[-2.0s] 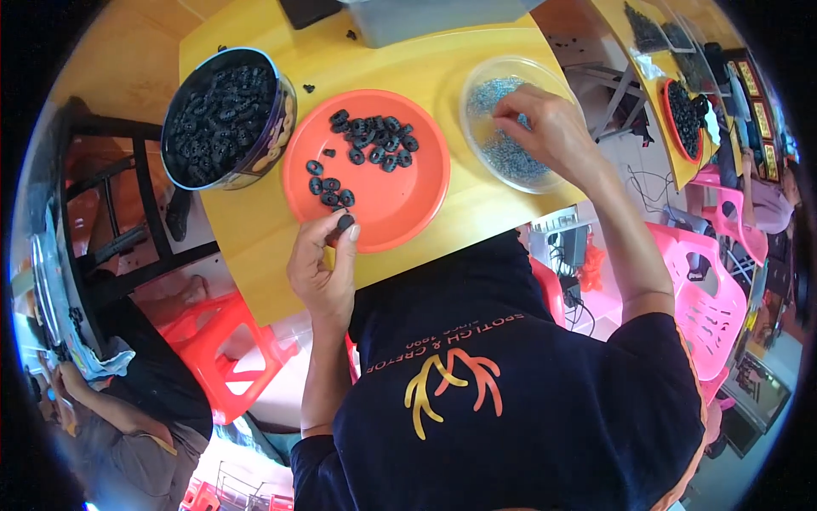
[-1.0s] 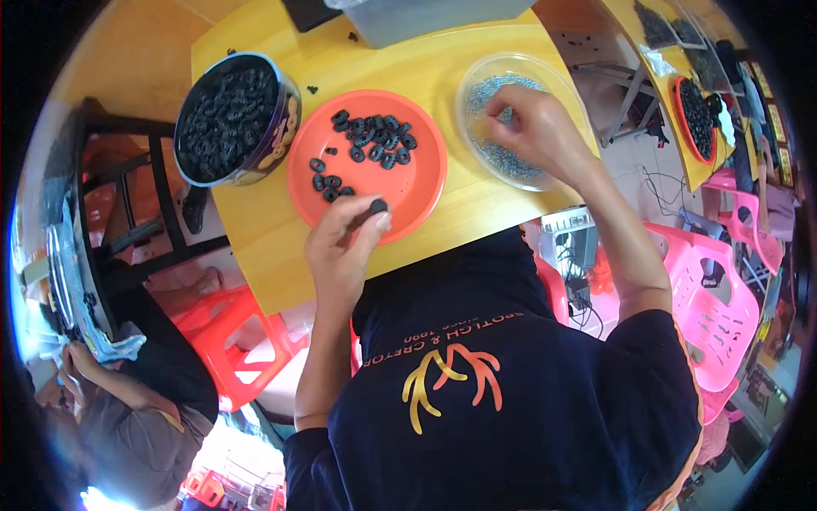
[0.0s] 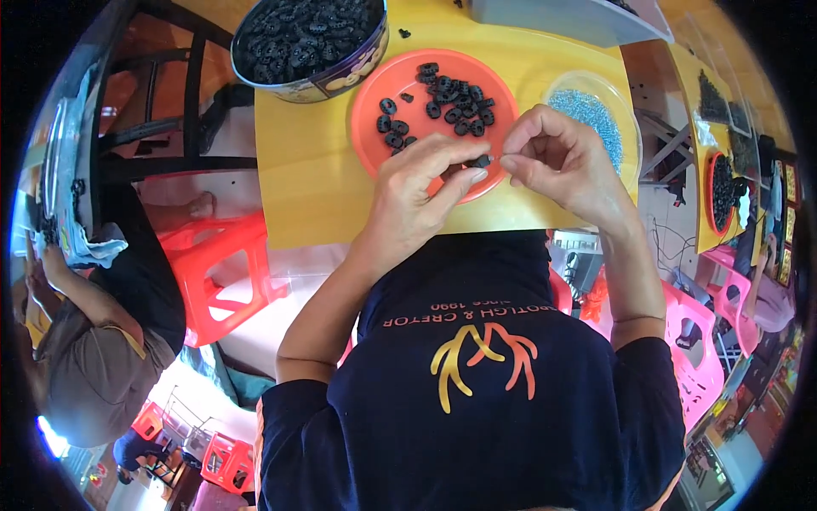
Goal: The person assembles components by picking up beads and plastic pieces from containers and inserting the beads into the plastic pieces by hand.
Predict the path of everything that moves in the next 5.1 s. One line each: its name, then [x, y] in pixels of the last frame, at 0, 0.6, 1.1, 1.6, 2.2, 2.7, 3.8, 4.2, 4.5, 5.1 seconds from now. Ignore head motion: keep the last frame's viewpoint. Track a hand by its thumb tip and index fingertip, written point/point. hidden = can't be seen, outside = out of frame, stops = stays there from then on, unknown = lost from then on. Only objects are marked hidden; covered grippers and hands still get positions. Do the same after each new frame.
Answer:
black oval plastic piece: [480, 161] [448, 139] [434, 148] [368, 160] [392, 142] [426, 139] [442, 129] [445, 132] [449, 145] [455, 175]
small black plastic insert: hidden hidden hidden hidden [420, 142] [443, 137] [457, 128] [455, 131] hidden hidden
tiny silvery-blue bead: [497, 160] [464, 143] hidden hidden hidden hidden hidden hidden hidden hidden
left hand: [475, 170]/[478, 151] [433, 140]/[437, 125] [431, 154]/[434, 138] [367, 167]/[366, 152] [388, 155]/[391, 132] [425, 152]/[423, 131] [440, 139]/[436, 121] [442, 141]/[441, 130] [447, 154]/[444, 143] [452, 181]/[449, 174]
right hand: [507, 164]/[514, 158] [475, 152]/[482, 138] [454, 165]/[450, 148] [416, 102]/[421, 93] [423, 150]/[419, 134] [450, 147]/[441, 120] [468, 142]/[467, 125] [466, 140]/[466, 128] [476, 151]/[478, 145] [469, 174]/[474, 177]

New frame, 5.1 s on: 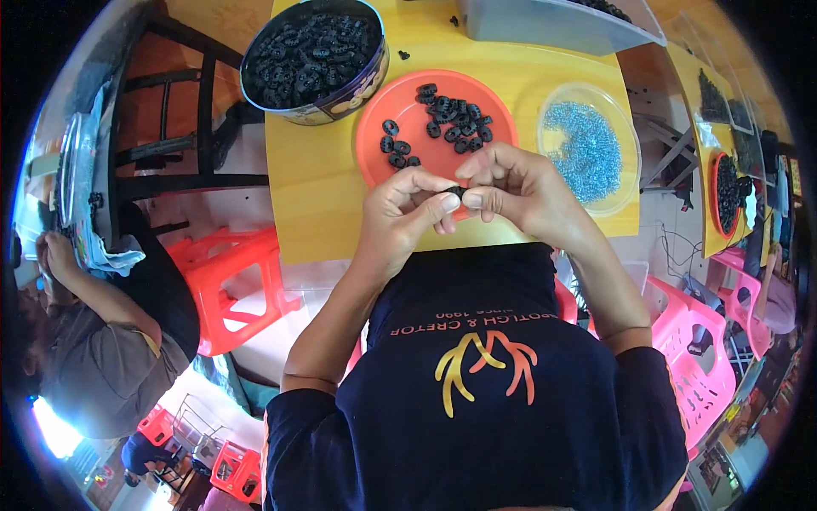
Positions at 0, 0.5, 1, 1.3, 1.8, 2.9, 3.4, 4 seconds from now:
black oval plastic piece: [454, 193] [465, 231] [452, 197] [451, 202] [453, 198] [477, 208] [471, 215] [475, 221]
small black plastic insert: hidden hidden [466, 198] [463, 201] hidden hidden [481, 213] [483, 218]
left hand: [452, 198]/[449, 191] [454, 234]/[456, 227] [447, 206]/[450, 193] [442, 208]/[447, 198] [448, 207]/[452, 200] [461, 214]/[469, 204] [460, 223]/[470, 214] [463, 225]/[474, 216]
right hand: [467, 192]/[473, 193] [479, 240]/[487, 233] [465, 216]/[476, 203] [462, 214]/[481, 206] [460, 208]/[474, 209] [482, 214]/[498, 207] [477, 216]/[480, 214] [480, 231]/[495, 223]

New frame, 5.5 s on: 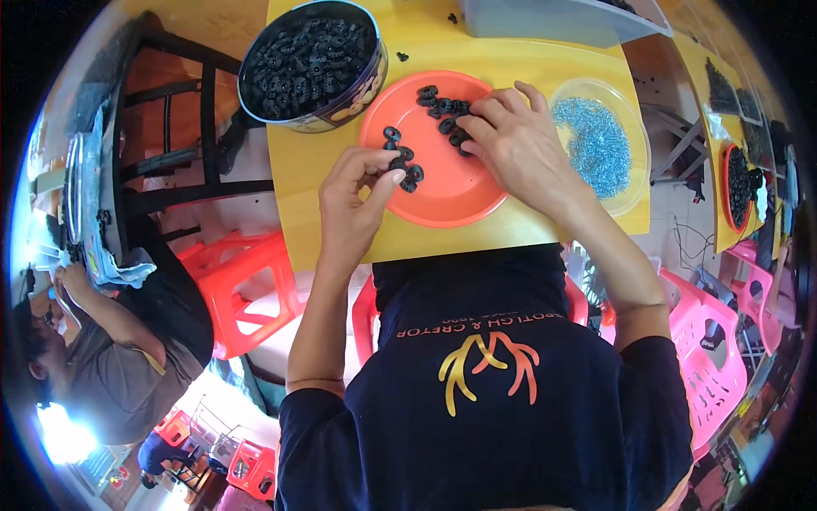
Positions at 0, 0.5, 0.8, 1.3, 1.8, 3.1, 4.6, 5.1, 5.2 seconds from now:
black oval plastic piece: [397, 165] [398, 169] [406, 170] [430, 178] [438, 180] [448, 173] [460, 205] [450, 214] [443, 208]
tiny silvery-blue bead: hidden hidden hidden hidden hidden [561, 132] [469, 214] hidden hidden
left hand: [399, 175]/[397, 161] [399, 183]/[396, 162] [404, 181]/[403, 156] [427, 188]/[429, 166] [435, 191]/[437, 169] [443, 182]/[447, 163] [456, 210]/[455, 191] [443, 219]/[444, 201] [435, 215]/[436, 196]
right hand: [476, 147]/[472, 128] [525, 150]/[521, 135] [615, 119]/[616, 111] [564, 145]/[564, 138] [556, 144]/[556, 136] [564, 140]/[568, 135] [478, 216]/[483, 212] [460, 186]/[462, 175] [456, 149]/[457, 138]

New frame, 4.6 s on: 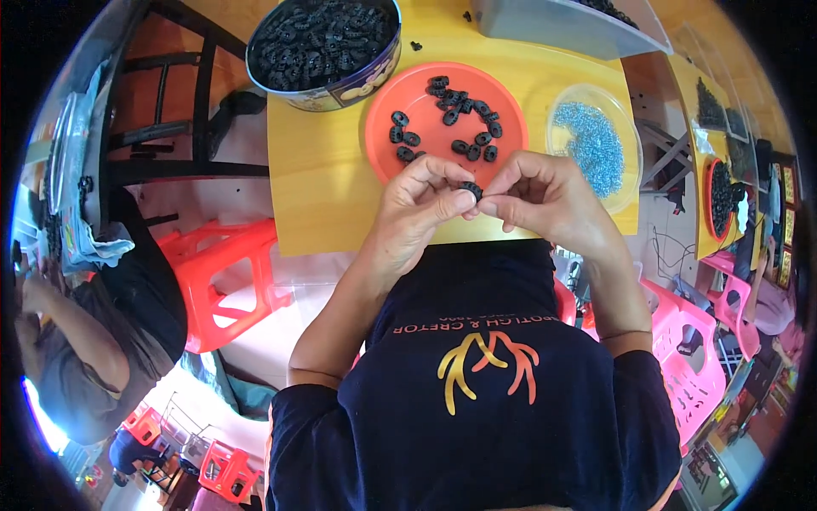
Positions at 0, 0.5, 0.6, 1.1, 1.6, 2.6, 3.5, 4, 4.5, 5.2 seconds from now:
black oval plastic piece: [470, 190] [460, 198] [452, 193] [427, 188] [412, 175] [442, 155] [458, 174] [452, 166] [461, 175] [464, 157]
small black plastic insert: hidden hidden hidden hidden hidden [459, 152] [470, 175] [471, 176] [473, 177] [479, 161]
left hand: [465, 195]/[465, 176] [453, 203]/[454, 186] [445, 198]/[445, 180] [419, 194]/[420, 173] [404, 181]/[408, 158] [444, 166]/[437, 144] [459, 184]/[455, 168] [451, 175]/[447, 161] [459, 186]/[455, 171] [458, 168]/[453, 149]
right hand: [489, 201]/[493, 198] [470, 171]/[472, 162] [466, 137]/[467, 127] [454, 114]/[454, 105] [443, 128]/[426, 110] [471, 169]/[469, 144] [479, 181]/[488, 177] [469, 171]/[476, 170] [480, 184]/[492, 187] [483, 169]/[489, 174]

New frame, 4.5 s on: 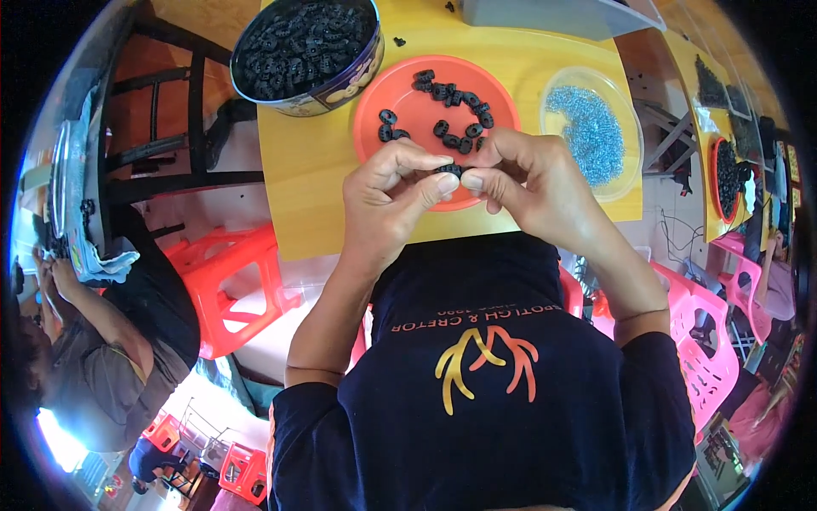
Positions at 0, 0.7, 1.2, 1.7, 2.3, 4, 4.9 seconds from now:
black oval plastic piece: [449, 170] [450, 152] [450, 153] [451, 152] [456, 156] [460, 180] [454, 157]
small black plastic insert: [462, 171] [466, 155] [471, 156] [472, 154] [475, 155] [472, 182] [475, 163]
left hand: [449, 182]/[443, 166] [446, 164]/[438, 145] [447, 169]/[431, 148] [450, 168]/[432, 148] [453, 170]/[438, 151] [456, 189]/[451, 174] [449, 170]/[438, 148]
right hand: [469, 178]/[483, 180] [470, 163]/[478, 167] [475, 166]/[476, 166] [479, 164]/[478, 163] [481, 165]/[487, 163] [484, 191]/[493, 186] [475, 173]/[477, 161]

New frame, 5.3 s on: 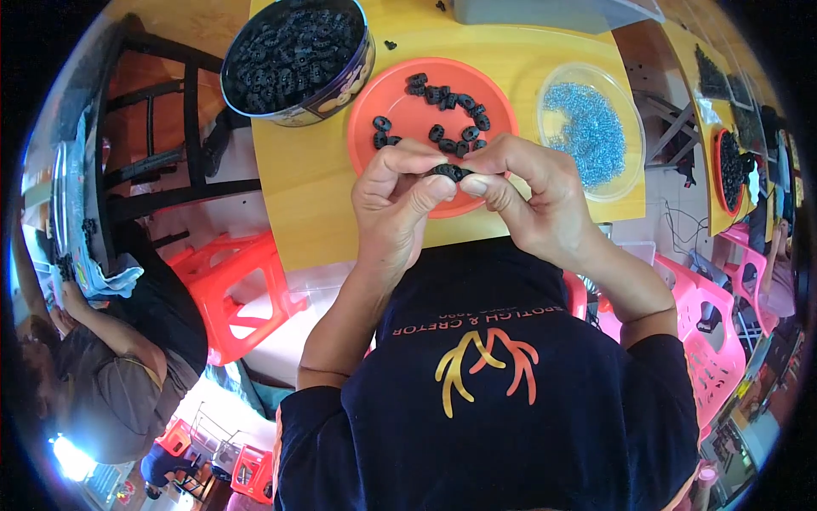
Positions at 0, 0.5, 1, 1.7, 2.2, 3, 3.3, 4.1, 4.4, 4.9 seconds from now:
black oval plastic piece: [444, 171] [450, 181] [446, 177] [448, 150] [453, 160] hidden hidden hidden hidden hidden
left hand: [445, 185]/[430, 168] [451, 194]/[441, 177] [450, 189]/[440, 176] [445, 158]/[447, 138] [441, 150]/[453, 142] [450, 118]/[448, 163] [452, 128]/[439, 160] [440, 129]/[432, 161] [431, 125]/[428, 163] [403, 118]/[411, 163]
right hand: [471, 183]/[480, 178] [468, 186]/[488, 188] [461, 180]/[476, 188] [464, 160]/[476, 162] [473, 178]/[478, 172] [466, 179]/[481, 175] [463, 186]/[482, 177] [454, 170]/[465, 187] [441, 163]/[450, 181] [455, 144]/[453, 170]

